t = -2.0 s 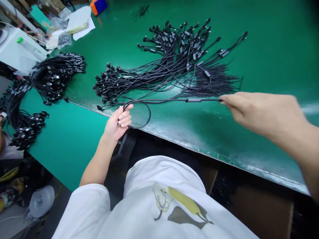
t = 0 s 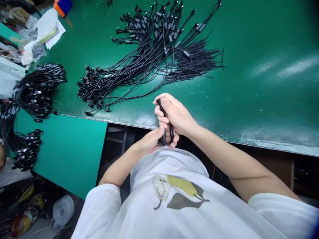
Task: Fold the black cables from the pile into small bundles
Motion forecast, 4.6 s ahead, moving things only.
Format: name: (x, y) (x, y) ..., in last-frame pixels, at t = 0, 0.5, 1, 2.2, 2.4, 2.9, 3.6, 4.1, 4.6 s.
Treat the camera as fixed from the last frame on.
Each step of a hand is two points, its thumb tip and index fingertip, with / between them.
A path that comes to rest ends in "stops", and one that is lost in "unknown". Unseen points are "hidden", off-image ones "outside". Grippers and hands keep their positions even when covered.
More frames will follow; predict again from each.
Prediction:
black cable with connectors: (165, 125) (169, 124) (170, 131) (164, 106) (162, 107) (165, 106) (165, 110) (164, 117) (170, 114)
thin black twist tie: hidden hidden hidden (218, 65) (226, 59) (167, 113) (161, 116) hidden hidden
left hand: (162, 123)/(175, 135) (171, 123)/(176, 131) (174, 125)/(174, 136) (169, 110)/(165, 117) (166, 112)/(165, 118) (168, 113)/(169, 113) (164, 116)/(167, 108) (164, 122)/(161, 128) (167, 123)/(164, 127)
right hand: (160, 96)/(156, 103) (171, 92)/(165, 100) (177, 125)/(170, 128) (224, 66)/(227, 67) (232, 62)/(233, 63) (173, 118)/(170, 120) (165, 124)/(161, 124) (162, 130)/(165, 127) (166, 127)/(169, 128)

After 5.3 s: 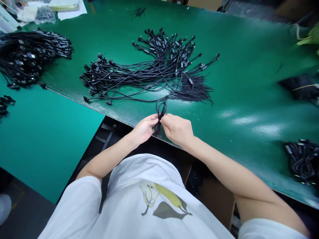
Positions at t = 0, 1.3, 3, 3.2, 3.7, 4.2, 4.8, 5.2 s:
black cable with connectors: (160, 116) (168, 119) outside hidden hidden hidden hidden hidden
black cable with connectors: hidden hidden hidden hidden (143, 71) (151, 20) (139, 96) (155, 111)
thin black twist tie: (160, 119) (168, 122) hidden hidden hidden hidden hidden hidden
left hand: (161, 120)/(161, 117) (171, 127)/(169, 121) (125, 96)/(122, 95) (124, 95)/(122, 94) (126, 79)/(128, 79) (84, 87)/(83, 97) (98, 94)/(104, 97) (139, 115)/(142, 123)
right hand: (164, 120)/(164, 125) (169, 123)/(171, 129) (318, 159)/outside (290, 127)/(295, 119) (155, 81)/(151, 67) outside (169, 102)/(171, 99) (183, 103)/(185, 104)

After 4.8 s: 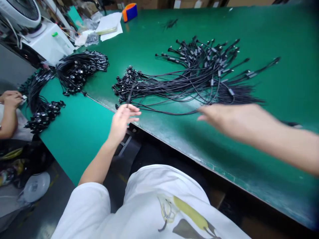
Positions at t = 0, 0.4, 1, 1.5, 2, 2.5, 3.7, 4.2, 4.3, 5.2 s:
black cable with connectors: (167, 108) (185, 125) (175, 117) (182, 123) (197, 132) (196, 138) (203, 134) (204, 133) (209, 134) (196, 146)
thin black twist tie: hidden hidden hidden hidden hidden hidden (264, 112) (283, 120) (252, 126) hidden
left hand: (129, 106)/(133, 108) (167, 129)/(168, 137) (151, 108)/(162, 116) (177, 118)/(181, 119) (195, 130)/(189, 140) (193, 148)/(191, 140) (210, 138)/(197, 146) (209, 137)/(205, 139) (215, 139)/(210, 135) (204, 149)/(192, 150)
right hand: (202, 116)/(204, 113) (221, 119)/(223, 120) (243, 125)/(232, 119) (207, 155)/(209, 159) (221, 127)/(205, 139) (208, 127)/(201, 133) (263, 113)/(265, 116) (289, 123)/(288, 119) (257, 129)/(252, 127) (197, 151)/(195, 147)

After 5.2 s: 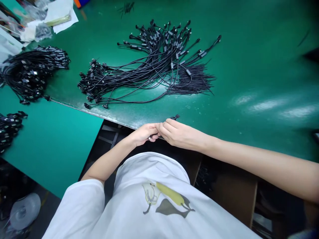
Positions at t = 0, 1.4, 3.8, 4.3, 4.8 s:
black cable with connectors: (162, 127) (161, 129) outside outside outside
black cable with connectors: hidden hidden (142, 92) (132, 86) (111, 2)
left hand: (166, 129)/(160, 132) (159, 124)/(159, 136) (122, 101)/(125, 94) (108, 108)/(109, 102) (63, 102)/(69, 108)
right hand: (163, 132)/(162, 129) (163, 125)/(165, 131) (298, 136)/(318, 128) (145, 72)/(144, 74) outside/(155, 3)

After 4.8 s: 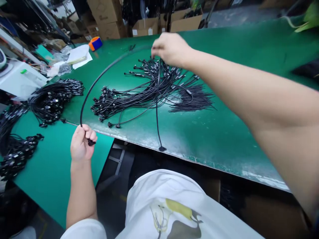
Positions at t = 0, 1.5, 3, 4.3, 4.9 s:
black cable with connectors: (127, 53) (129, 68) (145, 116) (134, 122) (132, 119)
left hand: (85, 125)/(88, 129) (77, 137)/(80, 136) (94, 129)/(99, 126) (111, 124)/(115, 118) (109, 123)/(114, 123)
right hand: (154, 43)/(157, 48) (155, 50)/(155, 51) (163, 117)/(162, 118) (189, 114)/(177, 109) (193, 124)/(180, 121)

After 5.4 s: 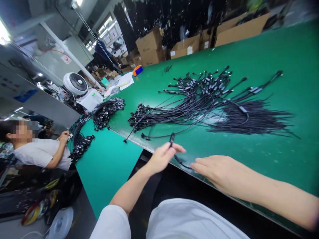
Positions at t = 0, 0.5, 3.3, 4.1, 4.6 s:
black cable with connectors: (175, 153) (187, 151) hidden hidden hidden
left hand: (175, 147)/(180, 148) (184, 151)/(187, 163) unknown
right hand: (206, 163)/(198, 169) (200, 141)/(200, 154) unknown

